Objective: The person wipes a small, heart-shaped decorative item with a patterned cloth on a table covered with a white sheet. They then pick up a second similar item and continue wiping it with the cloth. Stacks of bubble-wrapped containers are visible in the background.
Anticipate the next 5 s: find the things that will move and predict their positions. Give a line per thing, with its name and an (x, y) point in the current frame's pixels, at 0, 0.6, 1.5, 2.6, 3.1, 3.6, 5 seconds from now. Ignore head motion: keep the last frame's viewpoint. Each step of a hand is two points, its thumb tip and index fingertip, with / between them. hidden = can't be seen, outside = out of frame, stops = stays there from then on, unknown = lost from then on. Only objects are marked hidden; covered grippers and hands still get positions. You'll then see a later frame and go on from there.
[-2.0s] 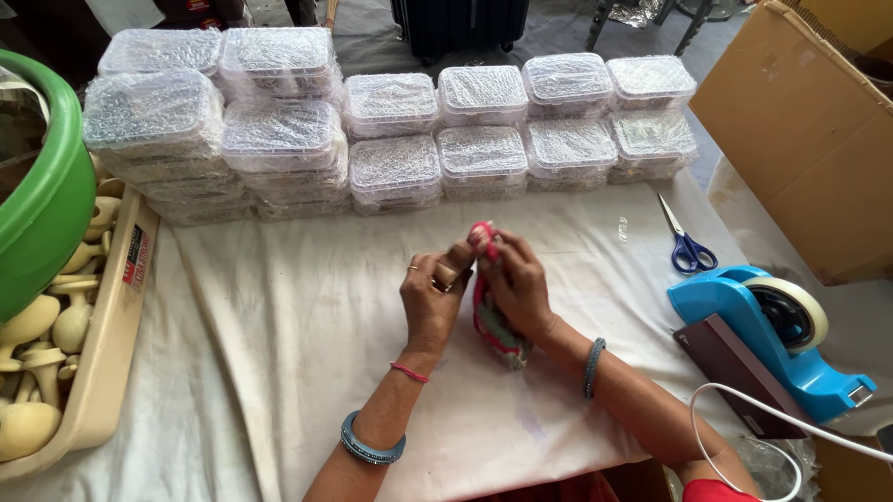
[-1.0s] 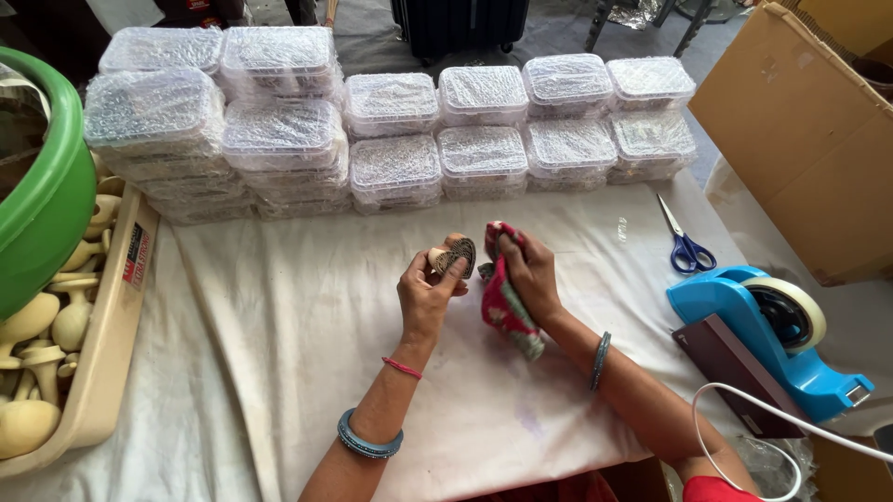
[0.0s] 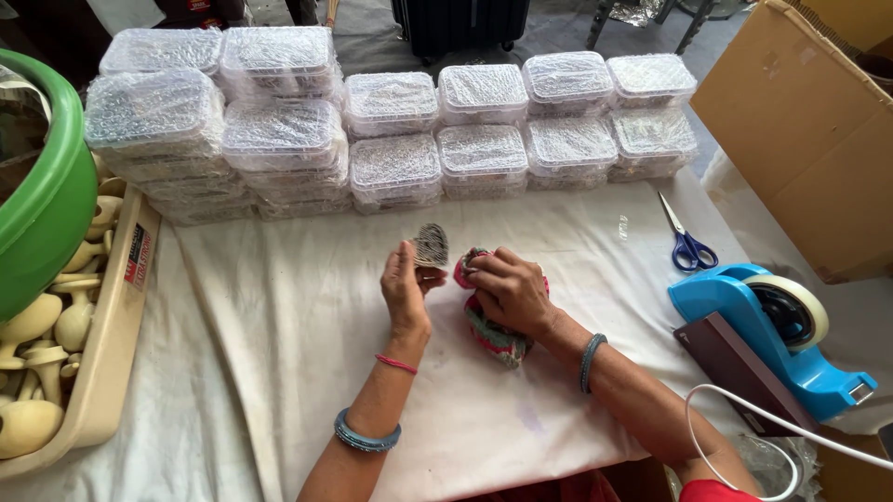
red and green patterned cloth: (495, 318) (491, 313) stops
heart-shaped carved wooden block: (430, 251) (449, 268) (448, 257) (441, 264) (441, 262) (431, 263) (426, 256)
left hand: (408, 246)/(424, 250) (432, 251)/(460, 253) (428, 250)/(437, 242) (425, 250)/(444, 235) (428, 252)/(443, 235) (420, 250)/(435, 231) (404, 247)/(413, 225)
right hand: (478, 289)/(470, 278) (467, 287)/(471, 251) (463, 291)/(463, 274) (452, 291)/(452, 262) (455, 285)/(457, 262) (450, 291)/(440, 257) (457, 290)/(453, 257)

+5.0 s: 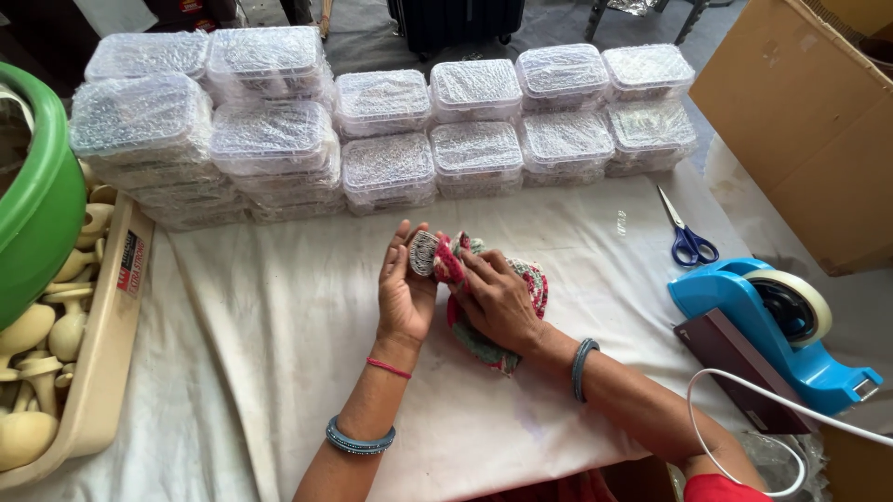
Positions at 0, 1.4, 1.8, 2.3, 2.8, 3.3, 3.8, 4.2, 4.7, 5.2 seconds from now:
red and green patterned cloth: (486, 310) (486, 306) (508, 300) (495, 308) (492, 317) (490, 315) (496, 312) (496, 295) (494, 320) (487, 304)
heart-shaped carved wooden block: (424, 254) (452, 257) (478, 274) (466, 269) (447, 274) (435, 281) (458, 283) (448, 270) (441, 275) (424, 266)
left hand: (402, 245)/(411, 222) (442, 254)/(443, 229) (470, 268)/(466, 239) (447, 258)/(449, 252) (433, 255)/(444, 256) (416, 255)/(434, 254) (434, 257)/(448, 257) (436, 254)/(461, 248) (414, 254)/(449, 250) (391, 247)/(429, 246)
right hand: (456, 288)/(451, 255) (479, 263)/(475, 238) (494, 246)/(481, 240) (484, 256)/(471, 244) (462, 282)/(460, 268) (458, 289)/(451, 264) (466, 272)/(468, 265) (496, 243)/(493, 247) (471, 300)/(460, 286) (456, 321)/(441, 312)

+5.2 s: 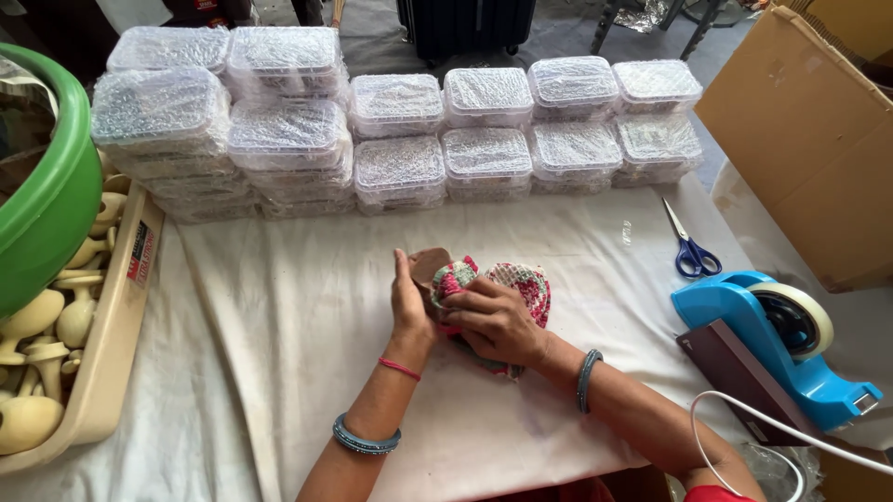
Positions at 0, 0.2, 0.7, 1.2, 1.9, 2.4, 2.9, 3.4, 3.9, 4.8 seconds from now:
red and green patterned cloth: (491, 307) (495, 316) (494, 313) (496, 323) (501, 325) (496, 315) stops
heart-shaped carved wooden block: (428, 269) (433, 265) (460, 266) (436, 260) (461, 270) (460, 265) (471, 258) (456, 271) (465, 276) (445, 262)
left hand: (397, 249)/(433, 250) (390, 248)/(429, 251) (450, 261)/(470, 262) (409, 249)/(438, 246) (433, 252)/(460, 242) (447, 253)/(454, 240) (447, 253)/(462, 232) (428, 251)/(463, 243) (447, 258)/(477, 247) (414, 252)/(450, 236)
right hand: (460, 323)/(445, 313) (480, 292)/(467, 275) (479, 281)/(471, 250) (478, 310)/(461, 284) (482, 280)/(478, 273) (478, 284)/(472, 264) (473, 279)/(483, 250) (482, 285)/(468, 257) (486, 279)/(475, 251) (485, 291)/(469, 275)

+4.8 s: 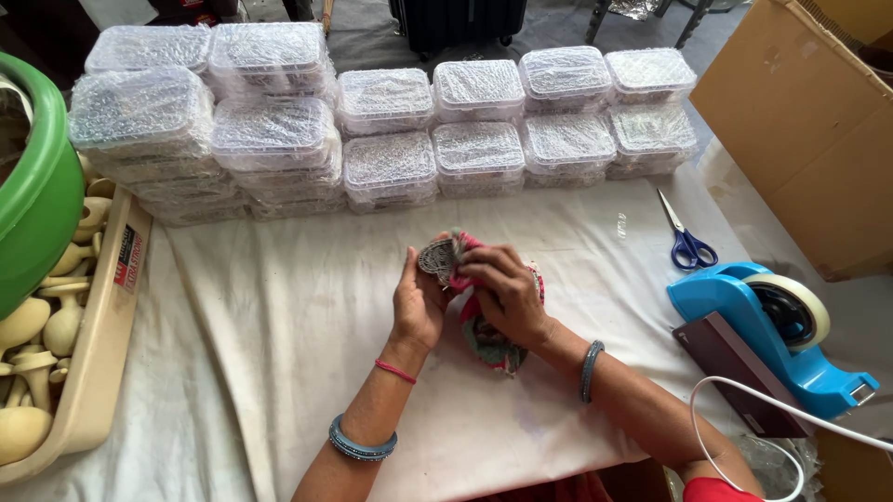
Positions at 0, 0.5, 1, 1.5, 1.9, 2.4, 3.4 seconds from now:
red and green patterned cloth: (490, 315) (486, 318) (486, 310) (491, 311) (494, 318) (498, 321) (485, 340)
heart-shaped carved wooden block: (438, 259) (442, 260) (449, 272) (458, 265) (466, 259) (465, 249) (463, 256)
left hand: (406, 250)/(443, 233) (410, 248)/(446, 232) (436, 254)/(466, 250) (430, 254)/(457, 238) (448, 255)/(464, 244) (470, 267)/(463, 252) (456, 264)/(460, 259)
right hand: (479, 288)/(462, 273) (469, 299)/(447, 279) (476, 290)/(457, 264) (481, 267)/(471, 241) (466, 281)/(478, 238) (484, 267)/(487, 257) (473, 277)/(486, 225)

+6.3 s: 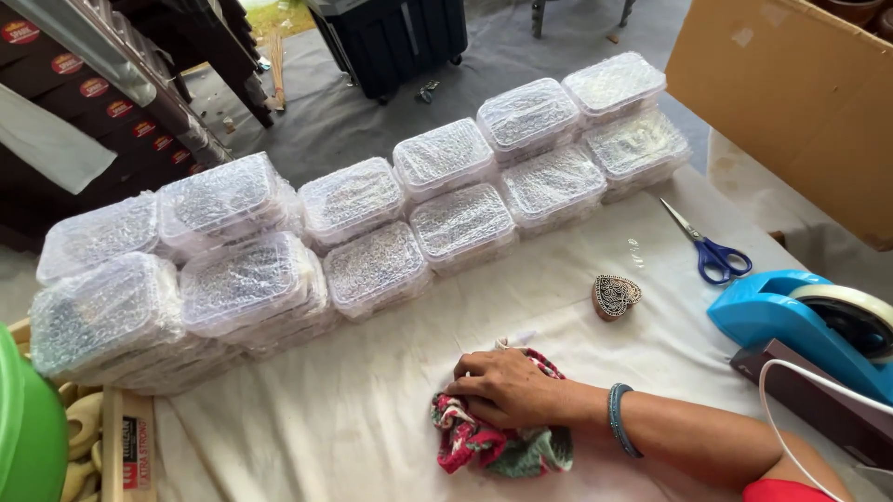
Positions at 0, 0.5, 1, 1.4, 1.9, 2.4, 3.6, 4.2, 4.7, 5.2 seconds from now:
red and green patterned cloth: (500, 430) (500, 433) (507, 441) (509, 443) (510, 421) (510, 351) (493, 383) (485, 409) (480, 409) (465, 432)
paisley-shaped carved wooden block: hidden hidden hidden (301, 393) (419, 357) (454, 371) (467, 379) (458, 387) (457, 382) (456, 372)
right hand: (467, 408)/(451, 396) (468, 410)/(450, 398) (461, 432)/(443, 402) (468, 421)/(439, 406) (503, 431)/(491, 402) (494, 344)/(487, 322) (494, 379)/(477, 356) (486, 412)/(474, 394) (483, 416)/(469, 399) (474, 443)/(456, 427)

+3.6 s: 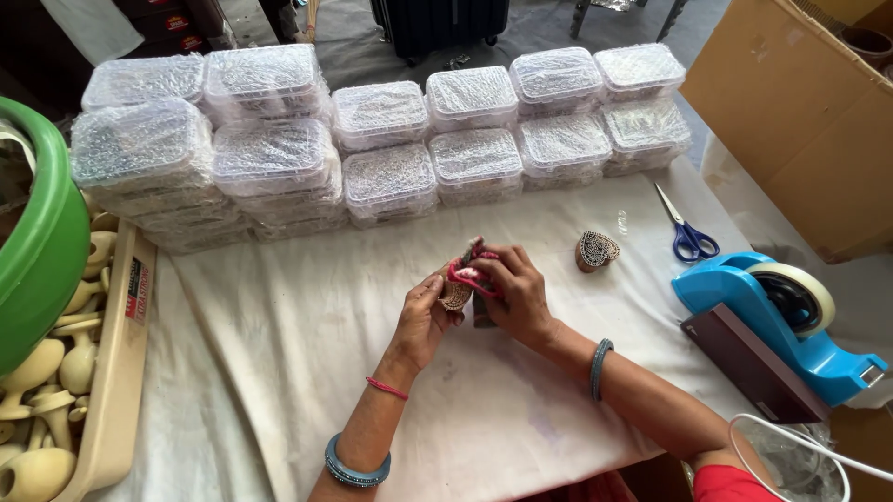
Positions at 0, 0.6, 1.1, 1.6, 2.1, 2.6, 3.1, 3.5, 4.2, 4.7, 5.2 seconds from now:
red and green patterned cloth: (481, 284) (470, 303) (466, 302) (449, 316) (468, 305) (482, 292) (493, 283) (490, 293) (480, 304) (476, 288) (478, 292)
left hand: (436, 277)/(457, 262) (435, 273)/(456, 257) (429, 273)/(452, 258) (425, 272)/(449, 257) (418, 272)/(452, 304) (443, 275)/(456, 295) (426, 268)/(453, 293) (433, 274)/(460, 297) (423, 273)/(454, 286) (414, 270)/(433, 280) (423, 277)/(436, 266)
right hand: (481, 287)/(472, 261) (468, 311)/(463, 290) (465, 315)/(457, 294) (452, 334)/(441, 314) (468, 320)/(457, 281) (464, 303)/(465, 269) (482, 285)/(480, 259) (477, 292)/(464, 279) (463, 307)/(453, 284) (467, 297)/(460, 269) (464, 294)/(457, 274)

